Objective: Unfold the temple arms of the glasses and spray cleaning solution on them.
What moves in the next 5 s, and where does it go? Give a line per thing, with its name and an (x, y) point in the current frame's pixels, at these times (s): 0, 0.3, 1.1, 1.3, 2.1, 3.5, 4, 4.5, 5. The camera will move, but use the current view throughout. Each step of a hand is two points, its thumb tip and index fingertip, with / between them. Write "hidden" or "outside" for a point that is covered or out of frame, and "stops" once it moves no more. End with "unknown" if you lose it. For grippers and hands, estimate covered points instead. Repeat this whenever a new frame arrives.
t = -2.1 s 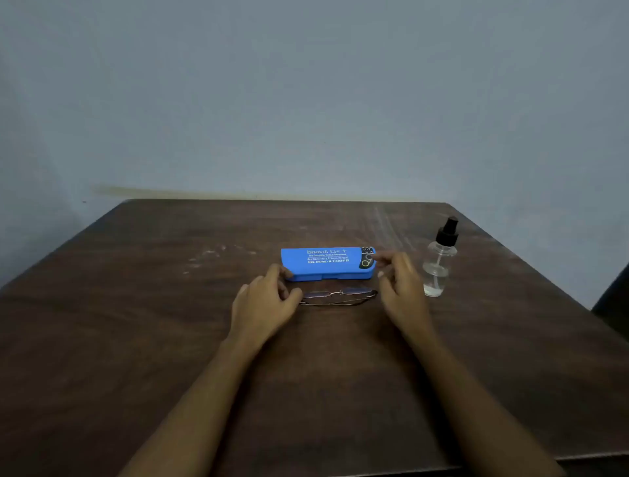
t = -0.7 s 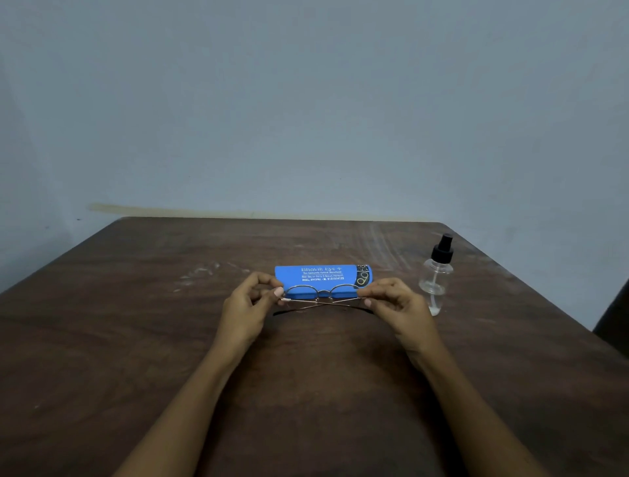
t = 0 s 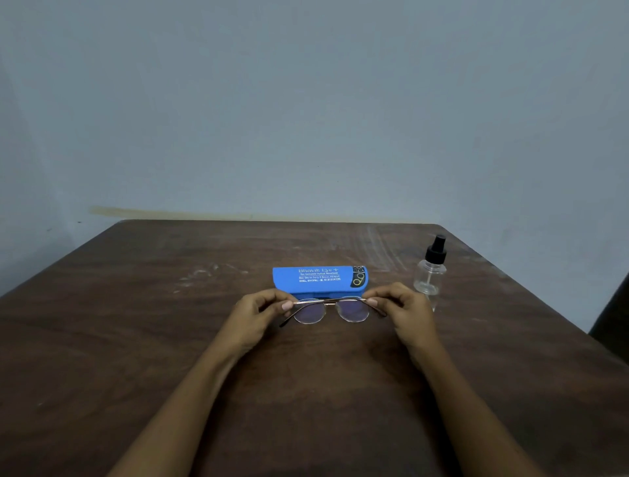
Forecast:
wire-frame eyeglasses: (331, 306) (331, 311) (328, 307) (330, 307) (331, 307) (325, 297) (326, 295) stops
left hand: (292, 303)/(298, 305) (293, 303)/(300, 305) (290, 302)/(296, 307) (287, 301)/(295, 305) (289, 299)/(295, 305) (283, 292)/(287, 288) (277, 290)/(289, 291) (285, 289)/(296, 289) (283, 289)/(293, 290)
right hand: (367, 301)/(363, 296) (369, 304)/(363, 300) (364, 304)/(355, 300) (365, 304)/(358, 299) (363, 302)/(358, 298) (368, 292)/(366, 289) (390, 275)/(390, 273) (403, 267)/(453, 224) (412, 271)/(455, 227)

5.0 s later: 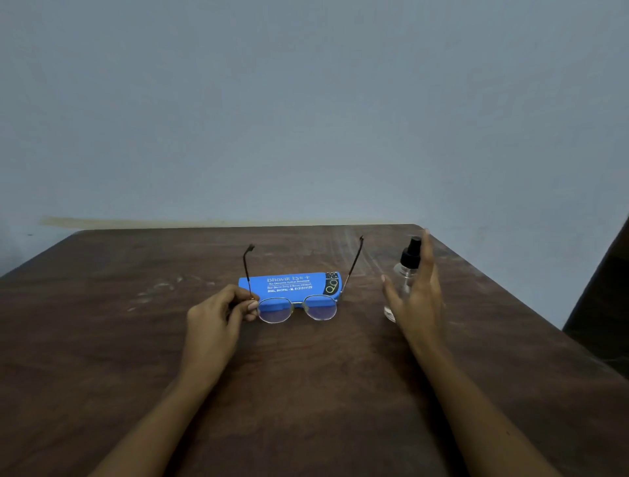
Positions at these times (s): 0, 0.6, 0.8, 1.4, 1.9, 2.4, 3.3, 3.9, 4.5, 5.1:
wire-frame eyeglasses: (298, 305) (263, 274) (246, 271) (248, 275) (252, 273) (247, 273) (249, 273) (248, 275) (247, 268) (220, 253)
clear spray bottle with black nozzle: (404, 277) (301, 308) (267, 304) (269, 314) (291, 301) (306, 301) (304, 303) (305, 301) (290, 308) (241, 297)
left hand: (248, 300)/(257, 302) (206, 288)/(218, 281) (193, 287)/(206, 279) (198, 290)/(212, 281) (194, 290)/(208, 281) (189, 290)/(203, 281) (190, 288)/(202, 280) (191, 288)/(203, 281) (203, 287)/(206, 285) (193, 293)/(196, 287)
right hand: (385, 275)/(426, 227) (283, 311)/(276, 252) (251, 309)/(235, 250) (255, 313)/(241, 270) (273, 298)/(267, 238) (289, 298)/(284, 253) (286, 297)/(284, 256) (290, 297)/(285, 249) (271, 305)/(268, 250) (217, 297)/(205, 240)

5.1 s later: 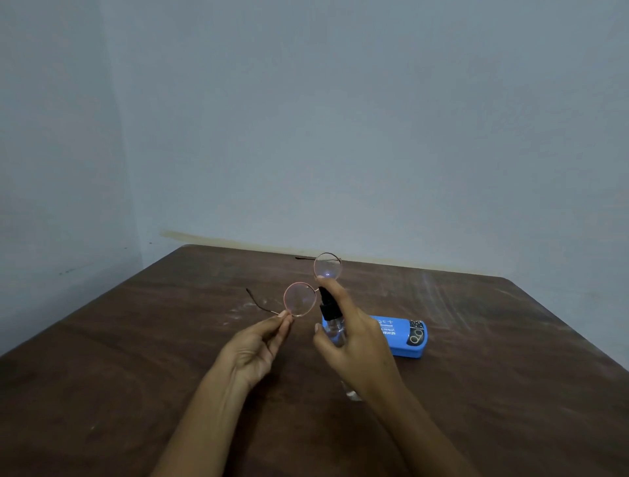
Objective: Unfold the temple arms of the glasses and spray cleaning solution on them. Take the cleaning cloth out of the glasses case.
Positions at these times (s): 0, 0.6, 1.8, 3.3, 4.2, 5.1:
wire-frame eyeglasses: (314, 286) (319, 287) (326, 297) (365, 331) (383, 357) (382, 358)
clear spray bottle with black nozzle: (337, 335) (335, 341) (377, 331) (459, 328) (500, 345) (500, 345)
left hand: (284, 320)/(292, 316) (288, 325)/(295, 319) (290, 330)/(297, 323) (321, 338)/(330, 333) (335, 342)/(346, 342) (334, 359)/(343, 351)
right hand: (313, 330)/(312, 275) (313, 337)/(311, 288) (359, 315)/(364, 276) (446, 314)/(479, 267) (493, 328)/(539, 300) (446, 366)/(433, 361)

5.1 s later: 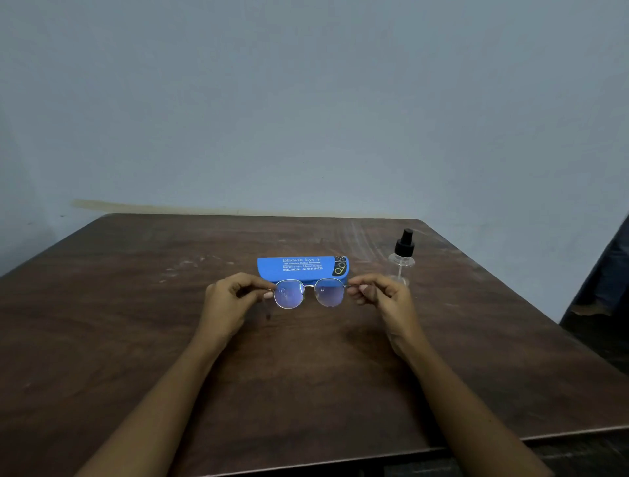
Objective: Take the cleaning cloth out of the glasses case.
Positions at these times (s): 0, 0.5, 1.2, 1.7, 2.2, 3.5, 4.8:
blue glasses case: (304, 270) (304, 270) (304, 270) (304, 270) (298, 270) (300, 266) (303, 258)
left hand: (268, 295)/(275, 286) (268, 307)/(275, 295) (259, 291)/(272, 284) (263, 266)/(248, 246) (278, 277)/(263, 249) (279, 283)/(266, 247) (278, 282)/(265, 243)
right hand: (360, 286)/(349, 283) (357, 302)/(351, 298) (365, 292)/(357, 290) (345, 258)/(334, 247) (309, 277)/(304, 255) (309, 252)/(301, 244) (316, 242)/(315, 240)

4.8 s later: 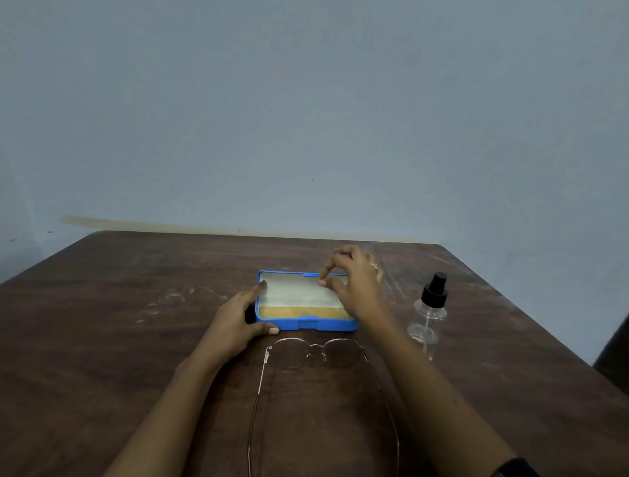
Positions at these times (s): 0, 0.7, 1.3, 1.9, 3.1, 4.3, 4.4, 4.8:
yellow cleaning cloth: (306, 313) (305, 311) (309, 301) (306, 290) (292, 282) (325, 295) (340, 294) (371, 342)
left hand: (277, 327)/(264, 276) (278, 325)/(264, 275) (286, 319)/(267, 282) (296, 292)/(294, 281) (281, 275)/(290, 271) (278, 280)/(287, 279) (275, 297)/(288, 295) (253, 356)/(274, 328)
right hand: (324, 279)/(322, 276) (352, 293)/(349, 298) (332, 279)/(332, 276) (317, 269)/(302, 267) (287, 297)/(283, 265) (324, 281)/(320, 280) (343, 280)/(339, 279) (369, 321)/(364, 320)

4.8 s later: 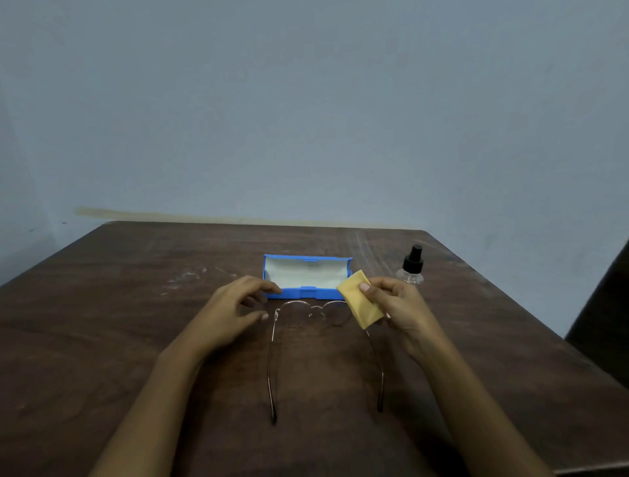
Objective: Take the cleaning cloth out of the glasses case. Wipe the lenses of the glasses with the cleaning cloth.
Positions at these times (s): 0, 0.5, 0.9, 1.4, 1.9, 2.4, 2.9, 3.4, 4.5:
wire-frame eyeglasses: (316, 309) (317, 304) (308, 295) (306, 299) (302, 297) (314, 292) stops
yellow cleaning cloth: (361, 299) (365, 303) (360, 287) (370, 285) (337, 314) (277, 288) (277, 291) stops
left hand: (265, 315)/(282, 291) (269, 311)/(280, 308) (267, 292)/(274, 290) (267, 298)/(267, 299) (259, 293)/(263, 295) (265, 291)/(267, 291) (262, 289)/(264, 293) stops
right hand: (359, 285)/(355, 285) (363, 291)/(359, 292) (361, 278)/(357, 281) (371, 278)/(370, 277) (336, 295)/(332, 297) (281, 311)/(287, 304) (281, 314)/(276, 301) (285, 326)/(275, 307) (283, 319)/(275, 304)

